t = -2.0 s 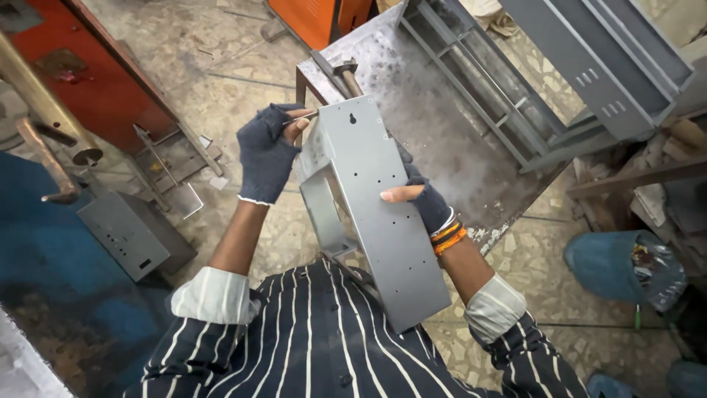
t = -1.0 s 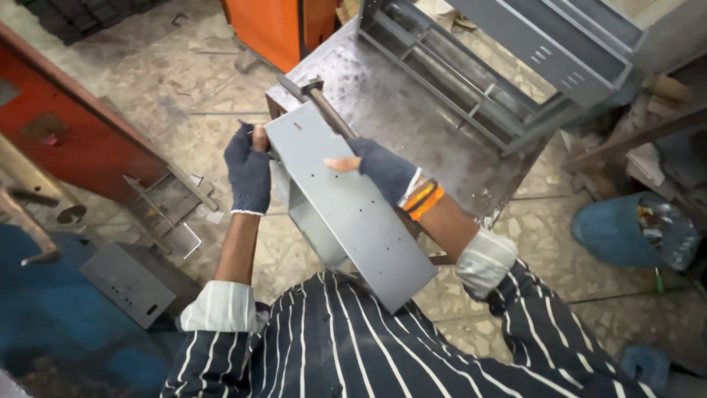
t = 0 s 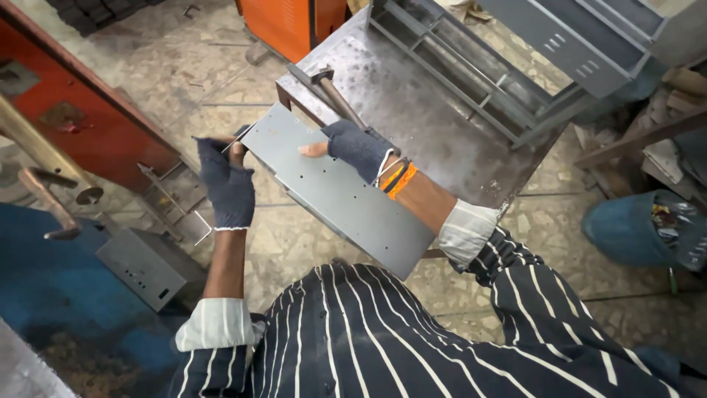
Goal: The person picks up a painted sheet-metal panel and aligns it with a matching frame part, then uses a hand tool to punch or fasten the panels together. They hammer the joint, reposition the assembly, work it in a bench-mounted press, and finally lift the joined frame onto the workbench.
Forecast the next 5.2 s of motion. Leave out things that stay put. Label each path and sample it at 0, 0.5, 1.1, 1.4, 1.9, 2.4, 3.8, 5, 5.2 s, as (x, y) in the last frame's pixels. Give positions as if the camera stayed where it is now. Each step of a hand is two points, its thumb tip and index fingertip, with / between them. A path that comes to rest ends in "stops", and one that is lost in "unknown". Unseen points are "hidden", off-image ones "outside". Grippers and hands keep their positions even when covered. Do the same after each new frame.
grey sheet-metal frame with crossbars: (335, 193) (339, 205) (345, 211) (333, 225) (278, 272) (212, 300) (175, 270) (181, 265) (163, 265)
small flat metal strip: (236, 139) (238, 151) (237, 168) (217, 199) (153, 293) hidden hidden hidden (54, 264)
left hand: (237, 143)/(230, 143) (243, 152)/(245, 151) (244, 162)/(242, 165) (225, 194)/(220, 197) (153, 278)/(157, 266) (66, 307)/(67, 298) (61, 250)/(60, 232) (63, 258)/(55, 245) (60, 263)/(55, 249)
right hand: (304, 152)/(301, 154) (310, 164)/(306, 162) (319, 163)/(313, 163) (293, 186)/(292, 188) (223, 252)/(230, 253) (147, 285)/(164, 282) (109, 241)/(129, 238) (109, 247)/(122, 228) (117, 285)/(71, 206)

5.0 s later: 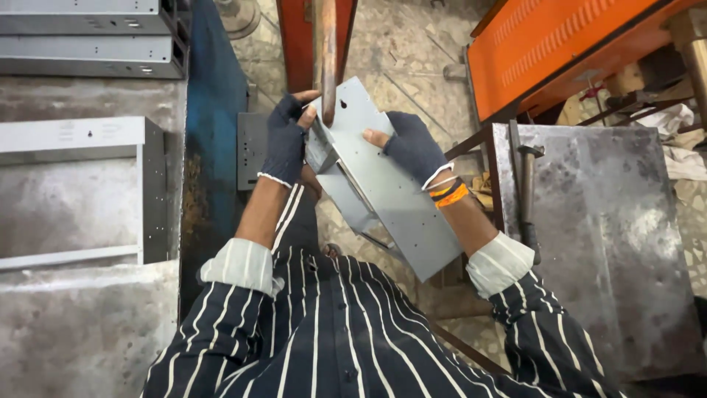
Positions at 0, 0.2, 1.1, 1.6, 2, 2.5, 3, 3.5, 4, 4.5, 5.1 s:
grey sheet-metal frame with crossbars: (376, 186) (375, 177) (372, 180) (370, 181) (370, 181) (372, 183) (371, 174) (373, 175) (383, 159) (396, 147) (398, 145)
small flat metal strip: hidden (307, 108) hidden hidden hidden hidden hidden hidden (320, 131) (320, 145) (326, 143)
left hand: (315, 109)/(315, 95) (314, 111)/(315, 98) (339, 141)/(321, 105) (330, 116)/(317, 99) (315, 113)/(315, 101) (330, 132)/(317, 104) (332, 119)/(312, 90) (327, 120)/(306, 96) (343, 142)/(306, 99) (348, 145)/(307, 117) (352, 149)/(313, 117)
right hand: (366, 134)/(371, 127) (354, 165)/(380, 88) (352, 182)/(372, 112) (346, 177)/(364, 108) (344, 176)/(362, 107) (347, 175)/(361, 107) (337, 169)/(354, 99) (339, 169)/(352, 99) (352, 167)/(353, 102) (368, 163)/(352, 102) (373, 164)/(358, 103)

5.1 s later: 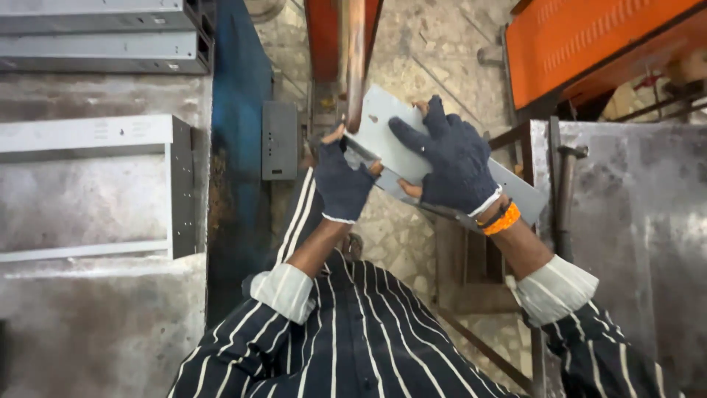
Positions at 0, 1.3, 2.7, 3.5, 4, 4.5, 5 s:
grey sheet-metal frame with crossbars: (433, 164) (416, 187) (404, 276) (366, 276) (318, 233) (329, 263) (285, 322)
small flat metal strip: (356, 157) (344, 149) (306, 159) (382, 182) (325, 177) (259, 170) (340, 233)
left hand: (382, 163)/(343, 131) (374, 158)/(330, 95) (292, 177)/(299, 183) (363, 215)/(359, 200) (405, 276)/(415, 260) (229, 175)/(230, 178) (321, 243)/(325, 252)
right hand: (406, 184)/(392, 123) (388, 189)/(413, 106) (412, 364)/(486, 294) (541, 331)/(599, 307) (390, 275)/(402, 264) (404, 292)/(418, 275) (377, 302)/(378, 263)

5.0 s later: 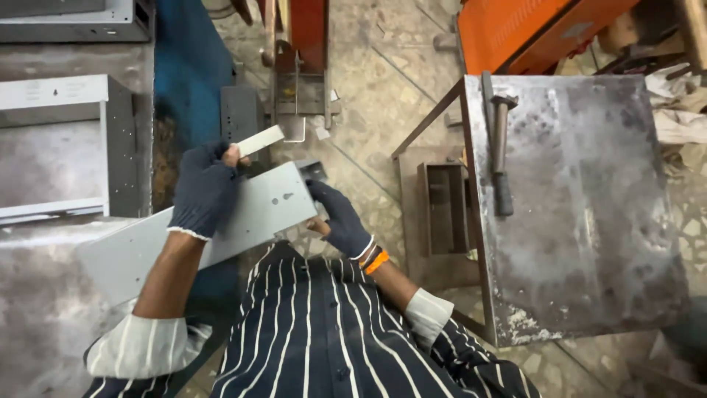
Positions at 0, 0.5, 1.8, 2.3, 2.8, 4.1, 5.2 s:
grey sheet-metal frame with crossbars: (210, 230) (187, 179) (211, 125) (188, 110) (201, 119) (201, 119) (189, 137)
small flat metal strip: (257, 142) (212, 86) (219, 65) (262, 88) (276, 45) hidden hidden
left hand: (237, 147)/(246, 163) (191, 93)/(203, 114) (193, 60)/(198, 77) (194, 78)/(185, 26) (206, 62)/(199, 19) (212, 59)/(204, 16) (195, 87)/(191, 46)
right hand: (307, 222)/(308, 187) (281, 147)/(286, 118) (258, 98)/(285, 56) (252, 103)/(257, 84) (285, 59)/(281, 42) (235, 63)/(265, 22) (225, 99)/(254, 47)

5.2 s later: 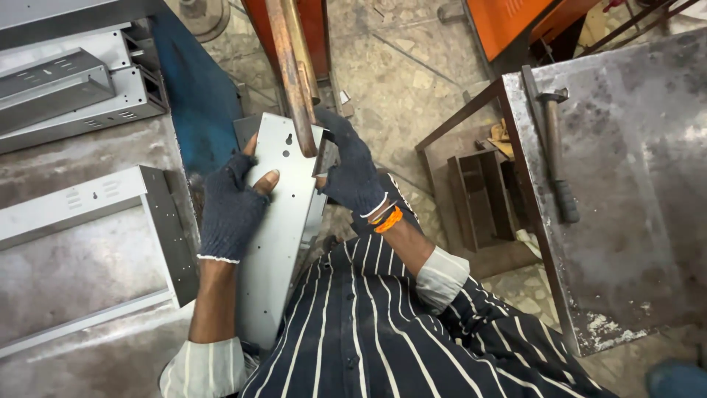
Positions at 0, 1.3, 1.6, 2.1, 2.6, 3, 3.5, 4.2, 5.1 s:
grey sheet-metal frame with crossbars: (278, 227) (281, 209) (283, 194) (245, 196) (248, 194) (261, 216) (271, 256) (310, 266) (545, 279)
small flat metal strip: hidden hidden hidden hidden hidden (345, 149) (379, 154) (363, 184) (476, 143)
left hand: (275, 177)/(258, 134) (281, 150)/(269, 110) (281, 140)/(269, 128) (270, 123)/(252, 110) (271, 125)/(262, 124) (271, 139)/(263, 152) (293, 171)/(292, 184) (361, 195)/(353, 196) (489, 158)/(484, 156)
right hand: (300, 176)/(318, 115) (308, 151)/(323, 98) (323, 134)/(329, 88) (312, 179)/(332, 130) (336, 174)/(337, 129) (349, 158)/(346, 137) (392, 174)/(392, 162) (432, 214)/(417, 199) (553, 299)/(580, 290)

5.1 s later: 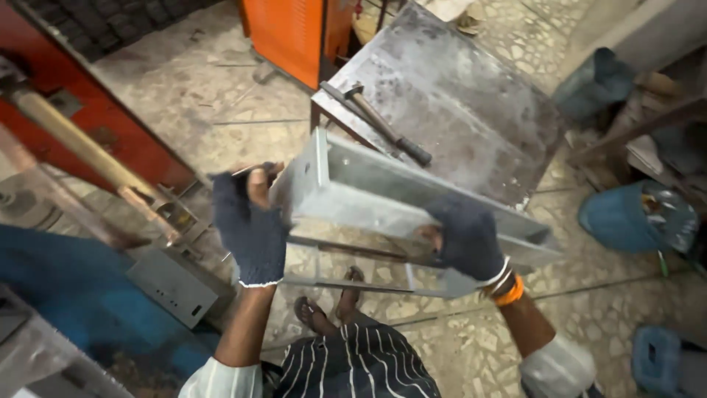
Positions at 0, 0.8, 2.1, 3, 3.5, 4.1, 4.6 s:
grey sheet-metal frame with crossbars: (398, 221) (453, 58) (467, 51) stops
small flat metal strip: (250, 169) (313, 136) (291, 135) (97, 355) outside hidden hidden
left hand: (265, 173)/(268, 172) (324, 140)/(332, 155) (299, 120)/(313, 131) (111, 342)/(130, 341) outside (149, 384)/(148, 395) (256, 285)/(256, 290)
right hand: (421, 229)/(430, 210) (420, 27)/(419, 7) (380, 45)/(380, 15) (235, 292)/(217, 290) (195, 363)/(172, 358) (212, 336)/(200, 327) (244, 272)/(257, 285)

